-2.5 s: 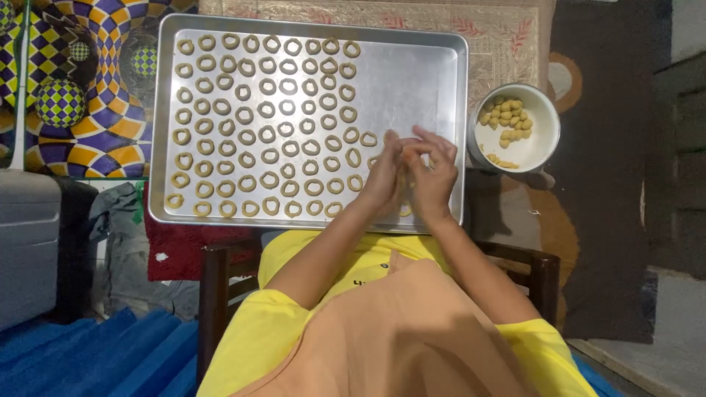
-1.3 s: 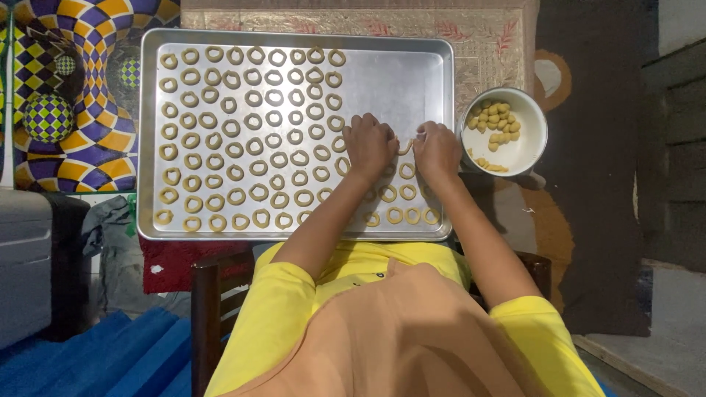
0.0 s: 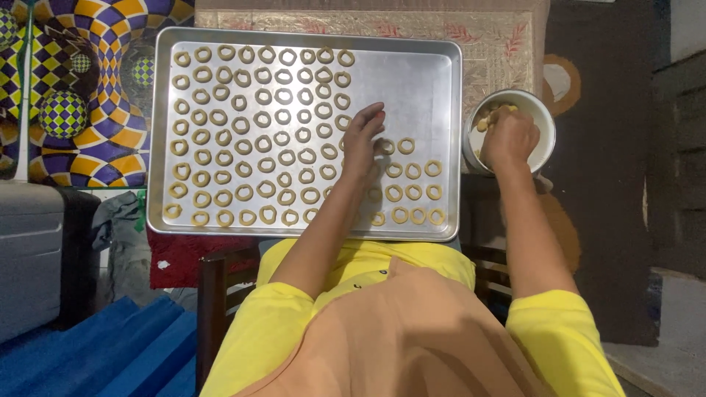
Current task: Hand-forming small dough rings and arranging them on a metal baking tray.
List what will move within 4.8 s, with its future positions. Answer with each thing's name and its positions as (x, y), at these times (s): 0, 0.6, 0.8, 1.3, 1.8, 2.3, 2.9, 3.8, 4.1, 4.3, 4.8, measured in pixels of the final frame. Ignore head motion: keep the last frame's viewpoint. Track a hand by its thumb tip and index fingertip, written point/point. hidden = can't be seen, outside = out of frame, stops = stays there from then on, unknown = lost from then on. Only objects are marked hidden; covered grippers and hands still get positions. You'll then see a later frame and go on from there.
small yellow dough piece: hidden hidden (392, 174) (395, 177) (390, 179) (388, 182) (384, 185) (386, 187) (383, 188) (394, 188) (396, 191)
left hand: (382, 116)/(381, 103) (346, 132)/(392, 119) (350, 135)/(401, 121) (347, 141)/(402, 129) (345, 142)/(399, 131) (345, 138)/(399, 128) (349, 139)/(402, 133) (352, 142)/(404, 138) (355, 141)/(409, 139) stops
right hand: (492, 127)/(495, 121) (367, 243)/(373, 177) (379, 216)/(391, 164) (380, 212)/(398, 157) (376, 218)/(390, 165) (370, 234)/(384, 175) (375, 256)/(373, 191) (374, 249)/(377, 186) (381, 252)/(381, 186) (389, 232)/(394, 171) (381, 262)/(374, 200)

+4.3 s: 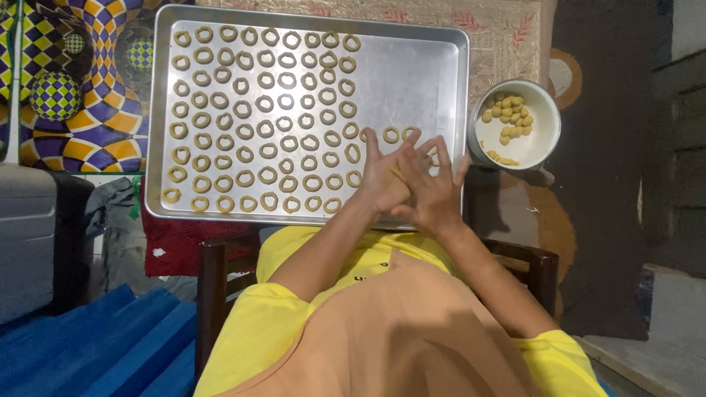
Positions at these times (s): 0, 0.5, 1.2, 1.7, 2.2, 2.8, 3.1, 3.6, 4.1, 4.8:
small yellow dough piece: (397, 174) (398, 177) (400, 181) (390, 182) (400, 174) (426, 126) (428, 130) (428, 127) (427, 135) (429, 134)
left hand: (360, 130)/(416, 131) (359, 130)/(413, 129) (360, 135)/(418, 133) (356, 132)/(412, 131) (367, 131)/(419, 130) (429, 131)/(427, 125) (427, 128)/(424, 130) (429, 121)/(421, 125) (419, 119)/(410, 120) (421, 123)/(417, 123)
right hand: (391, 217)/(398, 157) (382, 247)/(377, 186) (400, 209)/(401, 150) (382, 241)/(376, 182) (391, 171)/(394, 165) (416, 149)/(424, 133) (425, 149)/(428, 145) (425, 146)/(430, 141) (438, 132)/(436, 126) (435, 130)/(436, 129)

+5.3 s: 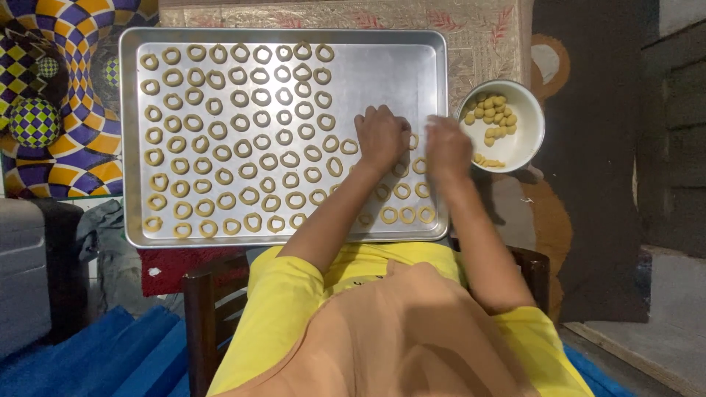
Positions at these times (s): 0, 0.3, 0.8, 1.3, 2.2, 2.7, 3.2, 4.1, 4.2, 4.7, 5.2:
small yellow dough piece: hidden hidden hidden (491, 129) (402, 161) (343, 182) (336, 187) (347, 192) (351, 195) hidden hidden
left hand: (402, 131)/(401, 129) (388, 119)/(393, 112) (407, 146)/(409, 141) (410, 144)/(409, 140) (305, 149)/(350, 122) (280, 160)/(331, 120) (278, 158)/(325, 122) (289, 157)/(349, 136) (293, 156)/(360, 136) (303, 159)/(360, 144) (309, 159)/(367, 148)
right hand: (431, 125)/(429, 123) (469, 122)/(473, 111) (463, 120)/(469, 118) (468, 125)/(481, 119) (327, 255)/(347, 201) (333, 224)/(341, 171) (322, 232)/(332, 177) (340, 208)/(348, 158) (351, 201)/(352, 159) (337, 250)/(338, 188) (349, 278)/(335, 215)

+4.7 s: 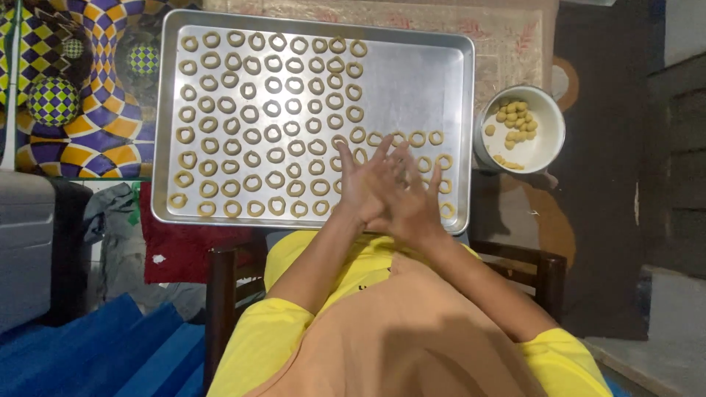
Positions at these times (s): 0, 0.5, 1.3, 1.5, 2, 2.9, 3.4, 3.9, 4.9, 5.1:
small yellow dough piece: hidden hidden (381, 189) (377, 190) hidden hidden (392, 183) (422, 156) (446, 137) (450, 134)
left hand: (334, 145)/(390, 135) (341, 144)/(399, 137) (351, 146)/(407, 142) (345, 150)/(400, 144) (351, 145)/(408, 139) (350, 145)/(406, 138) (369, 145)/(419, 144) (425, 154)/(428, 151) (441, 122)/(436, 123) (444, 126)/(440, 125)
right hand: (363, 232)/(369, 173) (373, 260)/(363, 198) (379, 238)/(382, 174) (374, 242)/(376, 177) (385, 246)/(380, 181) (382, 248)/(373, 187) (385, 185)/(388, 172) (423, 161)/(419, 146) (448, 132)/(452, 132) (453, 129)/(458, 123)

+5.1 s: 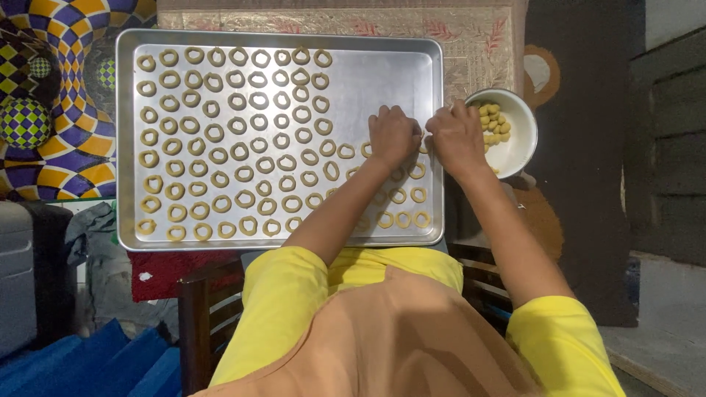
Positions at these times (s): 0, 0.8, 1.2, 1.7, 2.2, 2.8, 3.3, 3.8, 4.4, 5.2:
small yellow dough piece: hidden hidden hidden hidden hidden hidden (486, 120) hidden hidden (324, 192)
left hand: (417, 134)/(413, 134) (413, 131)/(412, 131) (415, 131)/(410, 134) (400, 124)/(403, 118) (418, 140)/(422, 133) (433, 126)/(429, 130) (426, 104)/(424, 91) (300, 155)/(341, 130) (265, 159)/(297, 130) (270, 168)/(322, 130)
right hand: (428, 136)/(432, 131) (425, 129)/(431, 135) (425, 135)/(431, 136) (468, 117)/(473, 113) (471, 118)/(474, 117) (480, 131)/(481, 124) (474, 121)/(484, 119) (313, 259)/(342, 206) (308, 268)/(309, 197) (313, 246)/(323, 182)

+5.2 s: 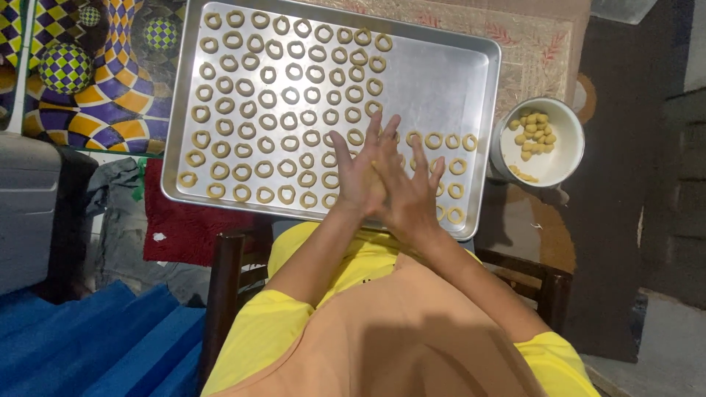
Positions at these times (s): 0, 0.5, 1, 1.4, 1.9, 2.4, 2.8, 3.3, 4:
small yellow dough piece: (375, 168) (368, 175) (376, 180) (383, 184) (387, 188) (390, 191) (388, 192) (386, 192) hidden
left hand: (327, 136)/(379, 109) (316, 140)/(369, 117) (316, 136)/(369, 114) (335, 140)/(395, 128) (342, 145)/(401, 136) (346, 144)/(412, 136) (345, 143)/(406, 137) (353, 144)/(415, 143) (351, 147)/(412, 141)
right hand: (360, 215)/(375, 158) (357, 215)/(364, 162) (358, 235)/(361, 173) (386, 195)/(393, 140) (373, 264)/(364, 204) (388, 237)/(386, 168) (376, 261)/(367, 199) (388, 243)/(386, 177) (383, 262)/(372, 199)

